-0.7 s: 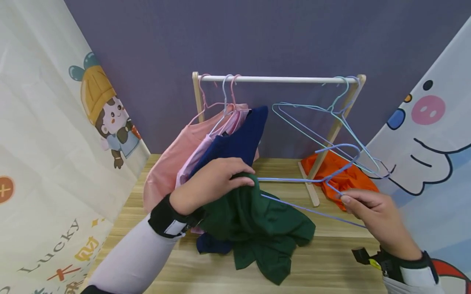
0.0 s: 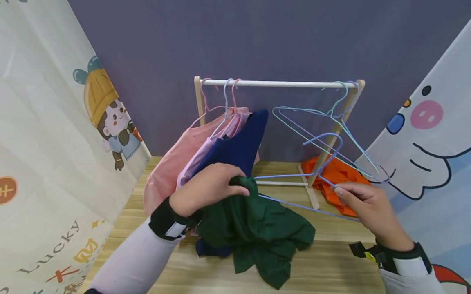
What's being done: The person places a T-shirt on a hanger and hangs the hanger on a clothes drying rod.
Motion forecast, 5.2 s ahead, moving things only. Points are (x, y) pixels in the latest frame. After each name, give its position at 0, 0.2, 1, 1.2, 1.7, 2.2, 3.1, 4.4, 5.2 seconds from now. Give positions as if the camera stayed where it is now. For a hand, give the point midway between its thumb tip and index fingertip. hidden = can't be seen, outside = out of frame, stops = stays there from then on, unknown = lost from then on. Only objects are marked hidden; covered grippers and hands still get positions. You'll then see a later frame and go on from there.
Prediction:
blue wire hanger: (313, 186) (312, 180) (297, 175) (300, 174) (301, 174) (284, 178) (265, 186) (257, 176) (251, 175)
left hand: (250, 188) (252, 186) (248, 169) (246, 174) (247, 170) (262, 175) (263, 181) (251, 177) (245, 175)
right hand: (339, 193) (337, 184) (324, 177) (327, 176) (325, 179) (308, 184) (287, 191) (262, 200) (269, 212)

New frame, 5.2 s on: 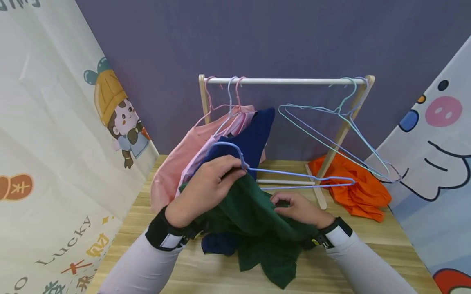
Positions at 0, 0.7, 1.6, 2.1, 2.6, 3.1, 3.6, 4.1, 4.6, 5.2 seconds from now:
dark green T-shirt: (259, 225) (266, 214) (271, 217) (268, 220) (267, 224) (268, 228) (266, 223) (267, 220) (269, 220) (274, 217)
blue wire hanger: (254, 173) (250, 167) (255, 179) (252, 179) (259, 183) (269, 189) (278, 182) (276, 175) (277, 175) (292, 172)
left hand: (248, 173) (245, 173) (251, 184) (248, 182) (257, 187) (267, 193) (257, 188) (246, 184) (246, 184) (239, 184)
right hand: (274, 211) (318, 176) (321, 166) (315, 178) (309, 189) (287, 195) (299, 188) (310, 184) (313, 187) (329, 190)

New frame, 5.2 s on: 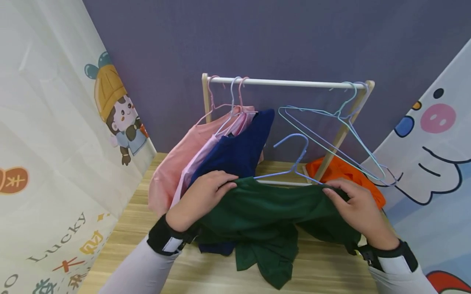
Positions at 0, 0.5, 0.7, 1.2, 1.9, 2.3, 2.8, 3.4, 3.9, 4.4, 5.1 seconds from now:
dark green T-shirt: (274, 217) (278, 217) (278, 219) (291, 217) (326, 192) (316, 197) (302, 205) (284, 189) (270, 189) (260, 197) (259, 195)
blue wire hanger: (293, 172) (310, 174) (312, 178) (335, 173) (376, 139) (352, 144) (322, 151) (300, 123) (273, 111) (262, 123) (261, 125)
lilac T-shirt: (196, 159) (196, 159) (196, 159) (196, 159) (208, 149) (211, 153) (213, 154) stops
left hand: (240, 184) (233, 185) (235, 185) (235, 181) (212, 151) (212, 159) (215, 161) stops
right hand: (328, 191) (347, 196) (347, 204) (373, 200) (405, 182) unknown

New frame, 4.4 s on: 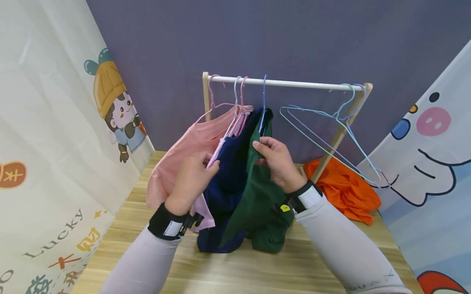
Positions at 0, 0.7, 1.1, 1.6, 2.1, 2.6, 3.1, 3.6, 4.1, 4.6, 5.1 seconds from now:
orange T-shirt: (346, 189) (346, 189) (346, 189) (332, 179) (331, 180) (332, 182) (336, 192) (341, 207) (341, 221) (325, 234) (301, 230)
right hand: (256, 143) (262, 152) (308, 175) (348, 177) (340, 185) (341, 192) (345, 204) (354, 222) (355, 241) (341, 256) (314, 249)

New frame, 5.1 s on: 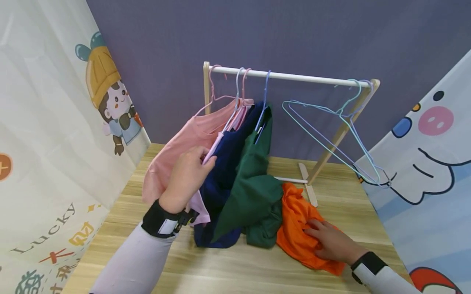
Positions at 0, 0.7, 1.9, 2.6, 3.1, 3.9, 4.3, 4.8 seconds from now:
orange T-shirt: (302, 229) (284, 223) (298, 230) stops
mint green wire hanger: (336, 128) (336, 128) (334, 127) (335, 127) (342, 119) (324, 194) (318, 206) (315, 207)
lilac T-shirt: (213, 149) (212, 149) (212, 149) (212, 149) (212, 149) (212, 148) (212, 147) (196, 164)
left hand: (214, 158) (213, 158) (213, 158) (213, 158) (214, 158) (213, 158) (214, 157) (263, 177)
right hand: (311, 245) (288, 236) (344, 127) (351, 126) (359, 119) (342, 198) (331, 210) (329, 211)

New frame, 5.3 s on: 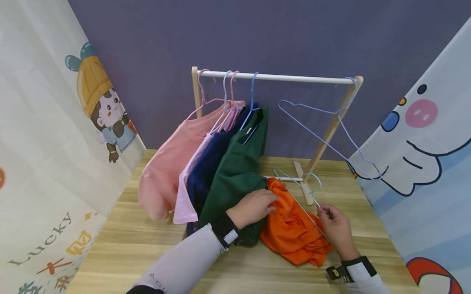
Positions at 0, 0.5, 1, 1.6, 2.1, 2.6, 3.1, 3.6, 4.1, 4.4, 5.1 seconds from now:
orange T-shirt: (293, 227) (294, 226) (293, 227) (296, 227) (295, 222) (280, 227) (280, 227) (280, 228) (280, 230) (278, 231) (272, 235)
mint green wire hanger: (308, 205) (307, 206) (308, 207) (309, 202) (315, 197) (324, 214) (329, 225) (322, 223) (298, 222) (283, 219) (265, 218)
left hand: (280, 207) (272, 208) (271, 200) (284, 188) (273, 179) (243, 199) (240, 198) (244, 202) (253, 210) (255, 210) (261, 214)
right hand: (323, 210) (323, 211) (321, 212) (325, 211) (336, 205) (348, 219) (353, 231) (347, 229) (318, 225) (300, 224) (279, 221)

